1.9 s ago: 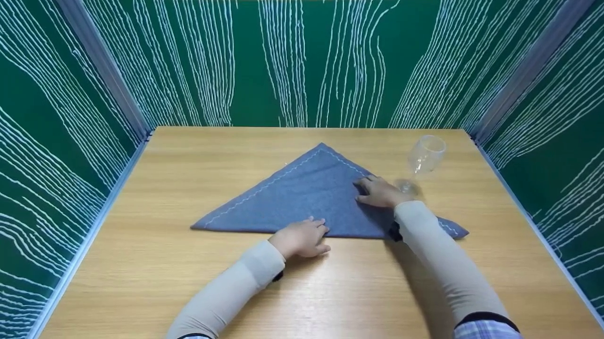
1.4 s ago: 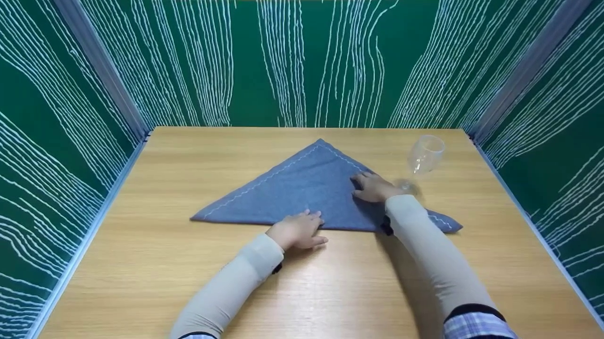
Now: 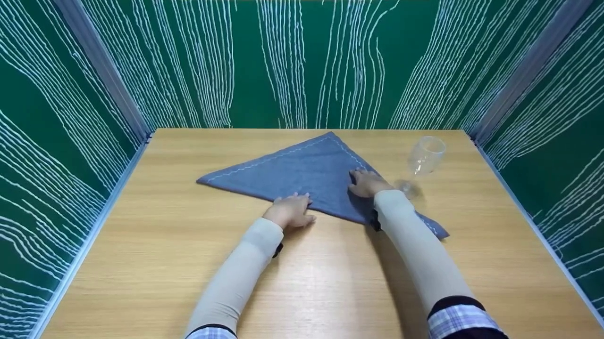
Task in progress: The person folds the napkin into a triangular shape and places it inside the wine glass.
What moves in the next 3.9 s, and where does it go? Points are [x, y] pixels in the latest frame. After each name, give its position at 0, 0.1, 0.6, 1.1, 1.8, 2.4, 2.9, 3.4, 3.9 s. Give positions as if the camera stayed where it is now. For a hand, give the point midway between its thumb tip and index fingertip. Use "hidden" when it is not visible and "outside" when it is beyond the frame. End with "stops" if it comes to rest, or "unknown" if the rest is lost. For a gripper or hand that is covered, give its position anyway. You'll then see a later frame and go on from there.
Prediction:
left hand: [327, 206] [325, 205] [321, 197] [313, 187] unknown
right hand: [362, 176] [362, 176] [363, 178] [370, 182] [363, 184] [360, 186] [360, 185] [358, 187] [353, 196]

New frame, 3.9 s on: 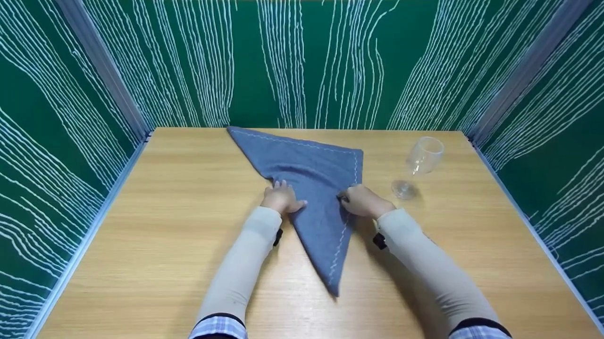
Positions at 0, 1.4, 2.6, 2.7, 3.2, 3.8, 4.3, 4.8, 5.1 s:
blue-gray cloth napkin with white stitching: [317, 181] [314, 184] [313, 186] [313, 187] [313, 187] [313, 187] [314, 189] stops
right hand: [351, 196] [366, 177] [375, 190] [376, 190] [372, 179] [370, 181] [371, 186] [375, 200] [376, 205]

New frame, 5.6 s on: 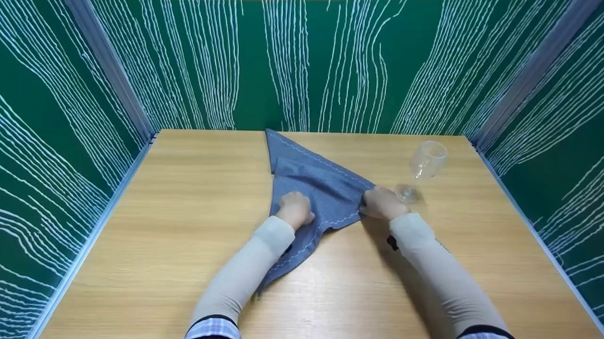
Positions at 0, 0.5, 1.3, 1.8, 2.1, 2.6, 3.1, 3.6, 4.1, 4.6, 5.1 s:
left hand: [317, 209] [318, 211] [315, 204] [313, 198] [313, 199] [313, 197] [312, 198] [312, 198] [311, 198] stops
right hand: [379, 208] [379, 211] [378, 216] [372, 224] [370, 226] [367, 197] [354, 185] [354, 187] [359, 189] [372, 192] [380, 195]

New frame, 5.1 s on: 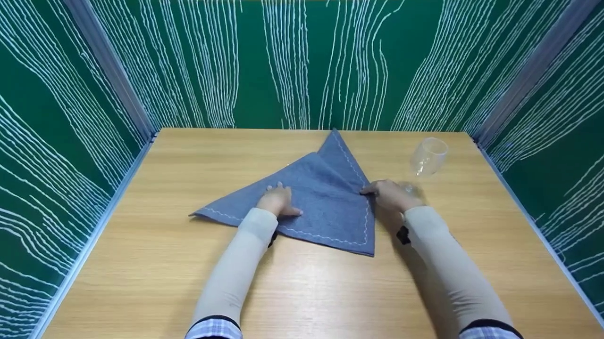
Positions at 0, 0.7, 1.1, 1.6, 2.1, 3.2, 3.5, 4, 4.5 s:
right hand: [381, 193] [388, 196] [379, 185] [369, 181] [373, 184] [375, 190] stops

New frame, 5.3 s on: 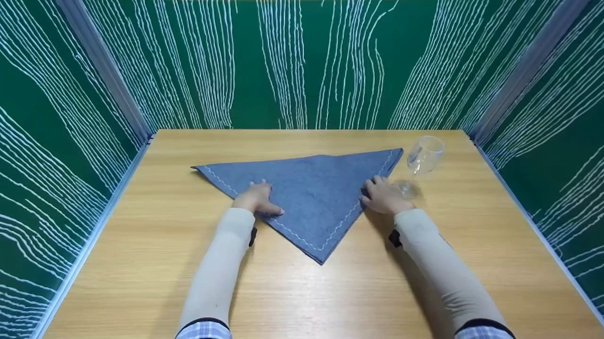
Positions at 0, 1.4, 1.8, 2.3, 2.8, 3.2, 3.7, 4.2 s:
left hand: [290, 195] [287, 196] [288, 195] [289, 193] [291, 188] [293, 187] [295, 196] [311, 226]
right hand: [374, 189] [375, 193] [375, 195] [375, 192] [375, 186] [376, 184] [372, 186] [348, 215]

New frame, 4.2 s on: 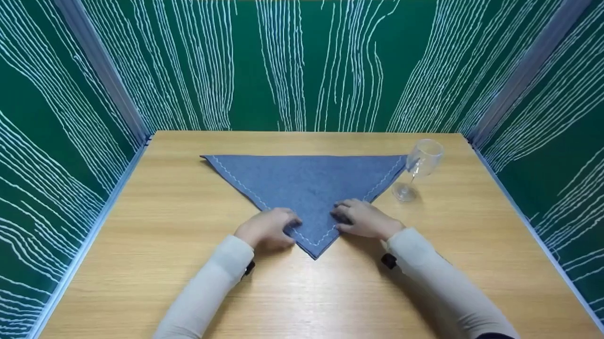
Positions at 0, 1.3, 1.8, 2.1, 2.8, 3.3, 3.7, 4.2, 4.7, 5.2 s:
left hand: [309, 229] [318, 246] [320, 245] [323, 245] [323, 242] [323, 247] [322, 245] [324, 241] [326, 235] [322, 231]
right hand: [346, 218] [335, 249] [331, 248] [329, 243] [331, 241] [330, 241] [331, 245] [330, 242] [331, 237] [330, 233]

